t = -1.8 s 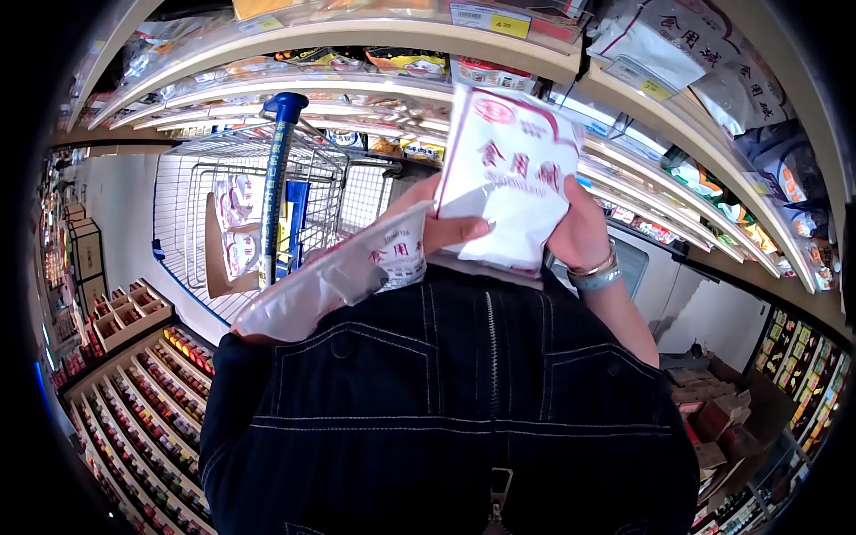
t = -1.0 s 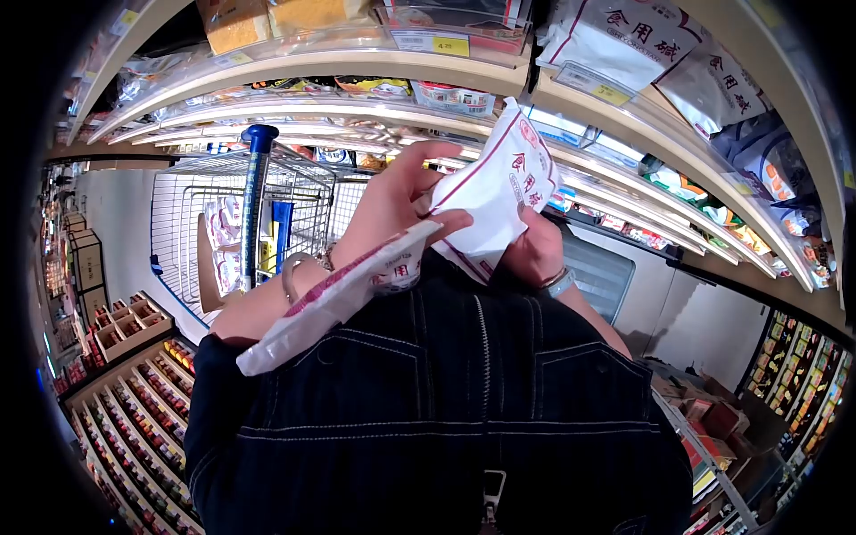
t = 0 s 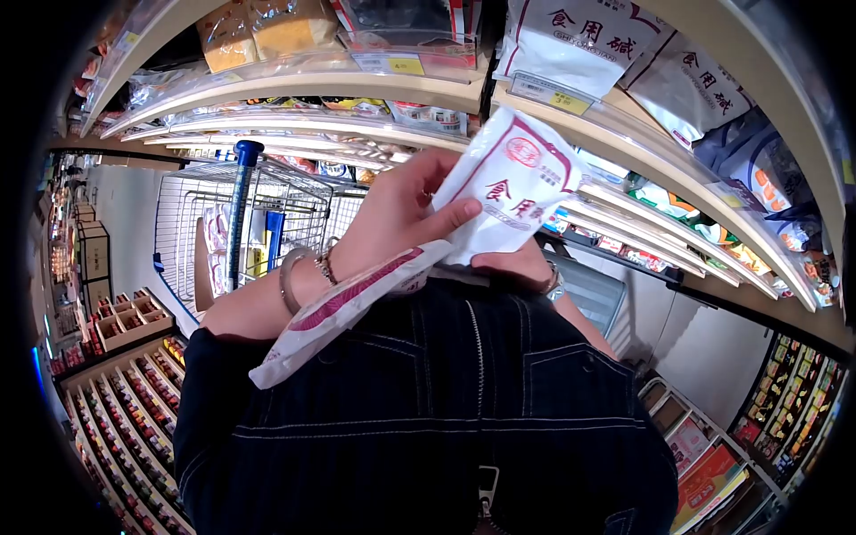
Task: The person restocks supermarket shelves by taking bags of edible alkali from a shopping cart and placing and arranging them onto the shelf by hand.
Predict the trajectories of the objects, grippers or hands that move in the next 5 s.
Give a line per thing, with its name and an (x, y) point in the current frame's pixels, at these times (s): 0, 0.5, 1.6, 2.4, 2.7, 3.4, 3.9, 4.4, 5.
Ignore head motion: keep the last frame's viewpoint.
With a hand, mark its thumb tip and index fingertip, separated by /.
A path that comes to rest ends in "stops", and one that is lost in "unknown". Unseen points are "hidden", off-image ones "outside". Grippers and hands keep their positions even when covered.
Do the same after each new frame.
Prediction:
white edible alkali bag: (506, 190) (689, 149) (666, 62) (688, 90) (678, 89) stops
white edible alkali bag: (345, 308) (332, 253) (546, 151) (623, 203) (577, 195) (409, 175) (545, 202) (521, 225) (556, 242)
left hand: (475, 206)/(468, 179) (396, 145)/(430, 196) (576, 53)/(573, 48) (643, 114)/(635, 73) (571, 84)/(594, 90) (459, 50)/(523, 54) (522, 244)/(540, 202) (503, 271)/(516, 247) (524, 298)/(548, 228)
right hand: (474, 265)/(469, 213) (631, 170)/(655, 133) (626, 99)/(641, 79) (696, 96)/(711, 94) (684, 99)/(710, 94) (503, 204)/(467, 177) (533, 259)/(514, 254) (524, 284)/(524, 260) (571, 266)/(557, 235)

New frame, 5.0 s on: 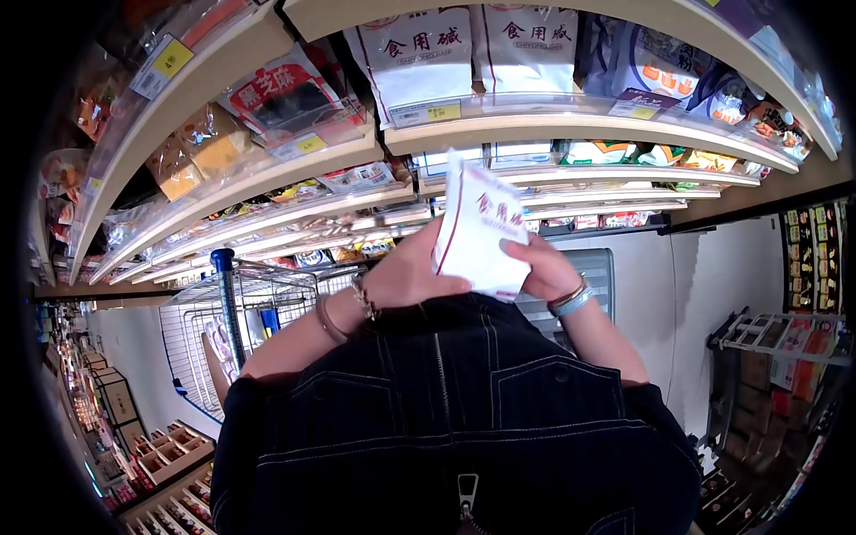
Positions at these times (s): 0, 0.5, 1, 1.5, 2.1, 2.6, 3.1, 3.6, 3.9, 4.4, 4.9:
white edible alkali bag: (481, 230) (599, 71) (554, 35) (552, 47) (540, 43) (535, 50) (540, 48) (547, 47) (524, 39) stops
left hand: (469, 288)/(468, 222) (531, 88)/(523, 58) (515, 46)/(490, 36) (501, 37)/(487, 27) (535, 103)/(523, 87) (487, 122)/(492, 111) (439, 104)/(442, 93) (493, 105)/(493, 81) (544, 98)/(523, 94) (551, 91)/(523, 76) (580, 104)/(528, 112)
right hand: (505, 244)/(486, 226) (616, 82)/(614, 52) (563, 47)/(559, 38) (593, 2)/outside outside (565, 9)/(551, 9) (563, 6)/(544, 17) (559, 17)/(554, 22) (546, 18)/(546, 16) (546, 11)/(553, 1) (541, 17)/(546, 11)

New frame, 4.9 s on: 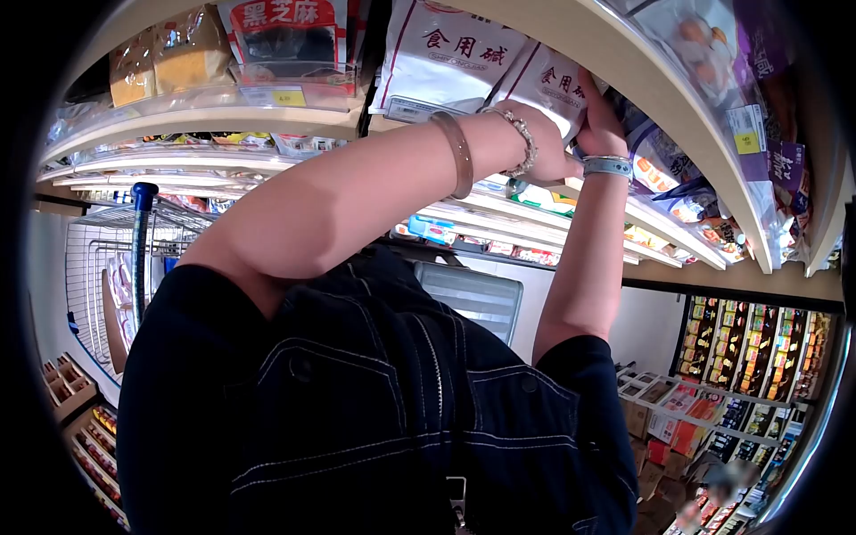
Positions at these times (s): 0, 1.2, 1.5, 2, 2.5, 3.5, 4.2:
white edible alkali bag: (548, 86) (558, 111) (553, 111) hidden hidden hidden hidden
stack of white edible alkali bags: hidden hidden hidden (589, 141) (619, 156) (546, 301) (549, 312)
left hand: (580, 174)/(524, 156) (537, 113)/(549, 99) (523, 91)/(507, 44) (543, 139)/(569, 123) (594, 162)/(605, 143) (559, 374)/(552, 371) (520, 371)/(530, 364)
right hand: (576, 73)/(579, 67) (592, 88)/(602, 71) (592, 107)/(610, 86) (625, 169)/(624, 124) (610, 98)/(616, 80) (547, 52)/(563, 37) (532, 55)/(543, 42)

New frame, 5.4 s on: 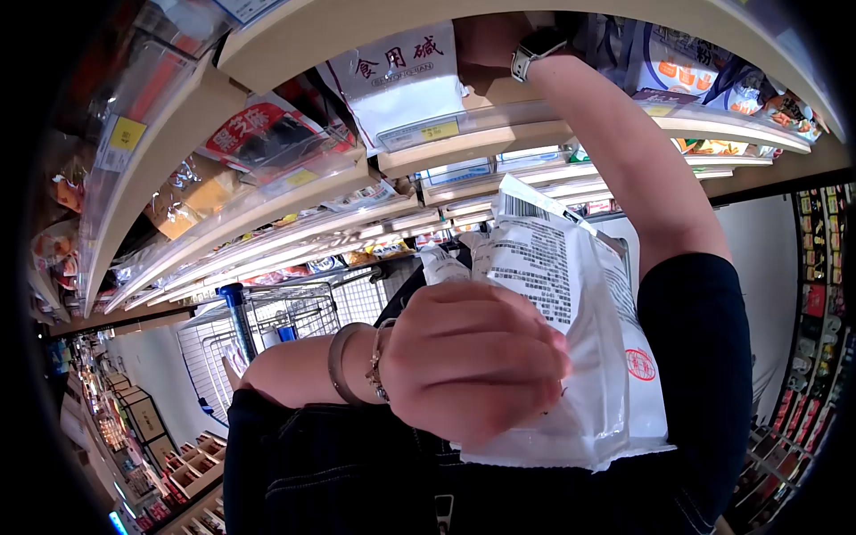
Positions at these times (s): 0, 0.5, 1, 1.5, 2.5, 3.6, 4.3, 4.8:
stack of white edible alkali bags: (568, 328) (575, 385) (552, 346) (521, 368) (570, 256) (570, 47) (564, 29) (542, 35)
left hand: (539, 385)/(545, 383) (542, 426)/(550, 428) (530, 401)/(531, 396) (525, 415)/(527, 410) (550, 214)/(527, 177) (525, 22)/(514, 1) (552, 59)/(528, 30) (549, 107)/(537, 88)
right hand: (450, 30)/(454, 9) (419, 29)/(422, 22) (426, 44)/(429, 10) (425, 42)/(429, 7) (607, 268)/(619, 200) (557, 90)/(589, 34) (563, 73)/(596, 19) (565, 78)/(632, 24)

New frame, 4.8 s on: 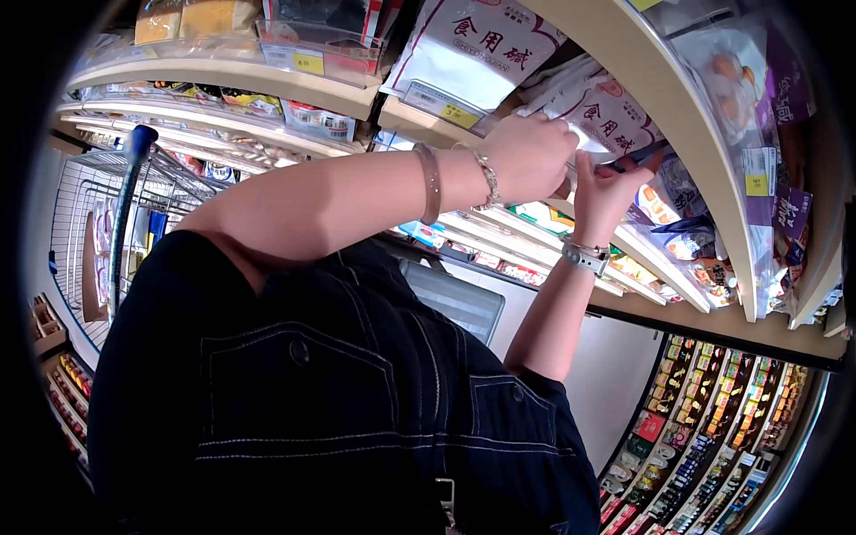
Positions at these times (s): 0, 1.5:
left hand: (562, 163)/(562, 143) (609, 112)/(590, 99)
right hand: (581, 151)/(657, 153) (619, 126)/(661, 130)

